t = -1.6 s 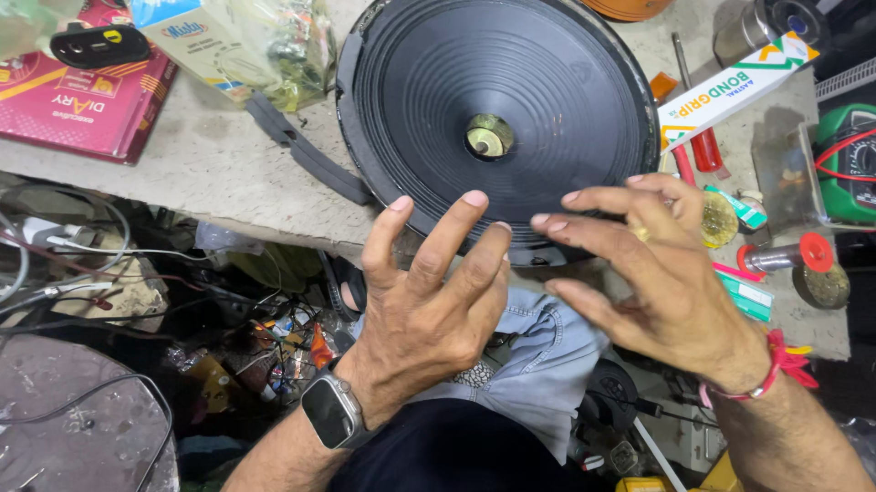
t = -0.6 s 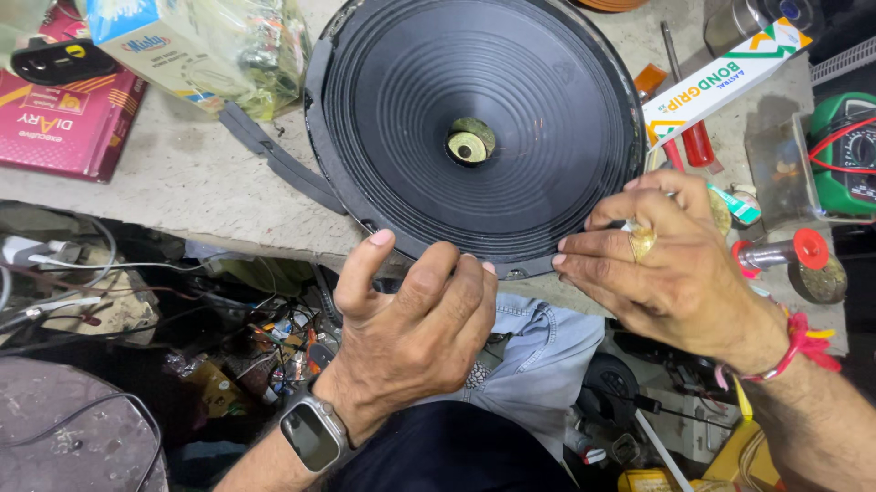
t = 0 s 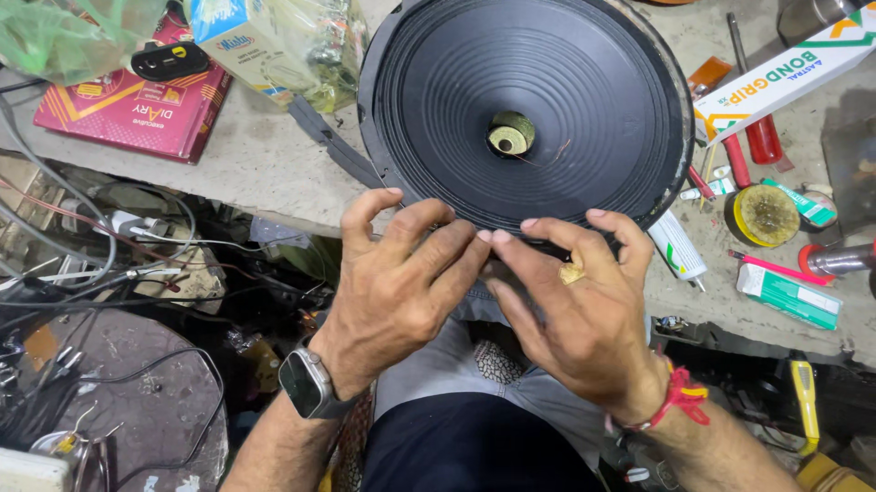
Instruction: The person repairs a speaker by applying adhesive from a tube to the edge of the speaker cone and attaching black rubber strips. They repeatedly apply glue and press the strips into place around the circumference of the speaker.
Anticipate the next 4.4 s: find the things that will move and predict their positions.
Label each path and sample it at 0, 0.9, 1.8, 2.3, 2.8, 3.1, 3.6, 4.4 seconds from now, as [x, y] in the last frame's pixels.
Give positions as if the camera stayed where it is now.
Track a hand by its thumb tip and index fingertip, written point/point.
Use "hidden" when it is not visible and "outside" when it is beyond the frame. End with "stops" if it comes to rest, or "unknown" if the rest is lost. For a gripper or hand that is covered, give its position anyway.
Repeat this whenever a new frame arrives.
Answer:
long black rubber strip: [348, 154] [348, 154] [348, 154] [348, 154] [348, 154] [348, 154] [351, 156] [293, 269]
curved black rubber strip: [352, 167] [352, 167] [352, 167] [352, 167] [352, 167] [352, 167] [354, 165] [278, 265]
short black rubber strip: [309, 120] [309, 120] [309, 120] [309, 120] [309, 120] [309, 120] [295, 105] [252, 246]
left hand: [468, 263]/[479, 232] [505, 275]/[487, 243] [482, 266]/[492, 255] [449, 261]/[460, 245] [453, 280]/[456, 263] [281, 136]/[236, 121] [321, 113]/[251, 99] [257, 250]/[277, 236]
right hand: [502, 284]/[504, 242] [599, 271]/[593, 261] [584, 298]/[626, 264] [552, 285]/[554, 270] [549, 308]/[576, 278] [464, 396]/[490, 361] [361, 269]/[364, 224] [289, 239]/[291, 236]

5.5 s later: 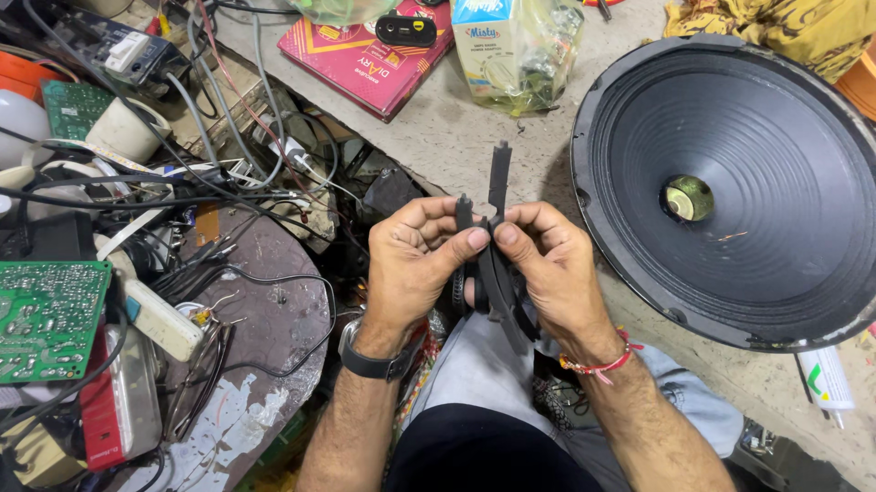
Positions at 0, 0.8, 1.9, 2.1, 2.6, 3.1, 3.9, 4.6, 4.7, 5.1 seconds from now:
black round speaker: [725, 191] [725, 191] [725, 191] [725, 191] [725, 191] [725, 191] [725, 191] [725, 191] [734, 181] [711, 178]
long black rubber strip: [504, 294] [602, 349] outside outside outside outside outside outside outside outside
curved black rubber strip: [498, 205] [505, 153] [525, 153] stops
short black rubber strip: [464, 223] [465, 105] [475, 131] stops
left hand: [479, 235]/[469, 203] [485, 110]/[452, 78] [680, 299]/[694, 267] [694, 328]/[704, 271] [709, 343]/[727, 319] [710, 341]/[728, 322] [714, 343]/[732, 327] [702, 334]/[718, 322] [683, 317]/[699, 310] [603, 268]/[626, 268]
right hand: [507, 227]/[497, 225] [619, 394]/[626, 352] [875, 366]/[856, 333] [864, 376]/[860, 330] outside/[792, 336] outside [838, 359]/[819, 335] outside outside [837, 375]/[836, 339]

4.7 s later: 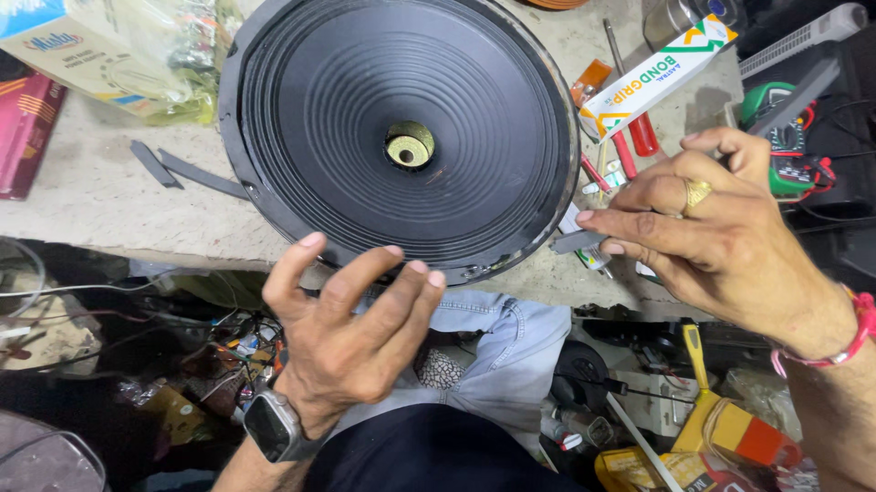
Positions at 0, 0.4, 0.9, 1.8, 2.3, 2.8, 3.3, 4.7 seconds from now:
long black rubber strip: [719, 164] [658, 200] [533, 192] [575, 151] [631, 97] [562, 180] [527, 239] [582, 140]
left hand: [427, 292]/[434, 279] [336, 281]/[352, 272] [337, 284]/[354, 272] [337, 281]/[351, 273] [336, 282]/[350, 271] [333, 289]/[344, 277] [346, 293]/[351, 276] [337, 288]/[348, 274]
right hand: [609, 257]/[587, 225] [557, 273]/[538, 250] [468, 286]/[415, 288] [545, 252]/[473, 266] [600, 185]/[530, 201] [544, 255]/[473, 270] [473, 285]/[408, 290] [558, 210]/[521, 228]

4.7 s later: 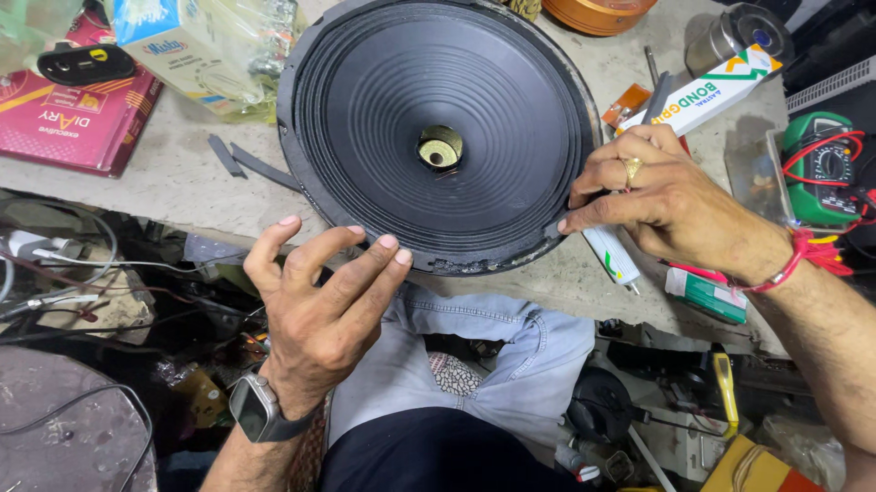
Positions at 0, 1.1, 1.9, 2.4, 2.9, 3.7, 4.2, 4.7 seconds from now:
black round speaker: [438, 134] [438, 134] [422, 143] [422, 150] [433, 147] stops
long black rubber strip: [632, 153] [682, 340] [564, 265] [582, 231] hidden hidden hidden hidden
white adhesive tube: [609, 251] [609, 251] [609, 251] [627, 246] [748, 182] [592, 188] [620, 189] [657, 190]
left hand: [392, 270]/[404, 258] [397, 277]/[406, 260] [509, 319]/[506, 291] [490, 287]/[494, 264] [508, 288]/[518, 263] [441, 378]/[440, 350] stops
right hand: [603, 218]/[566, 232] [733, 342]/[721, 338] [624, 280]/[625, 264] [628, 265]/[620, 255] [766, 198]/[713, 198] [564, 219]/[551, 205] [589, 220]/[573, 209] [625, 220]/[603, 218]

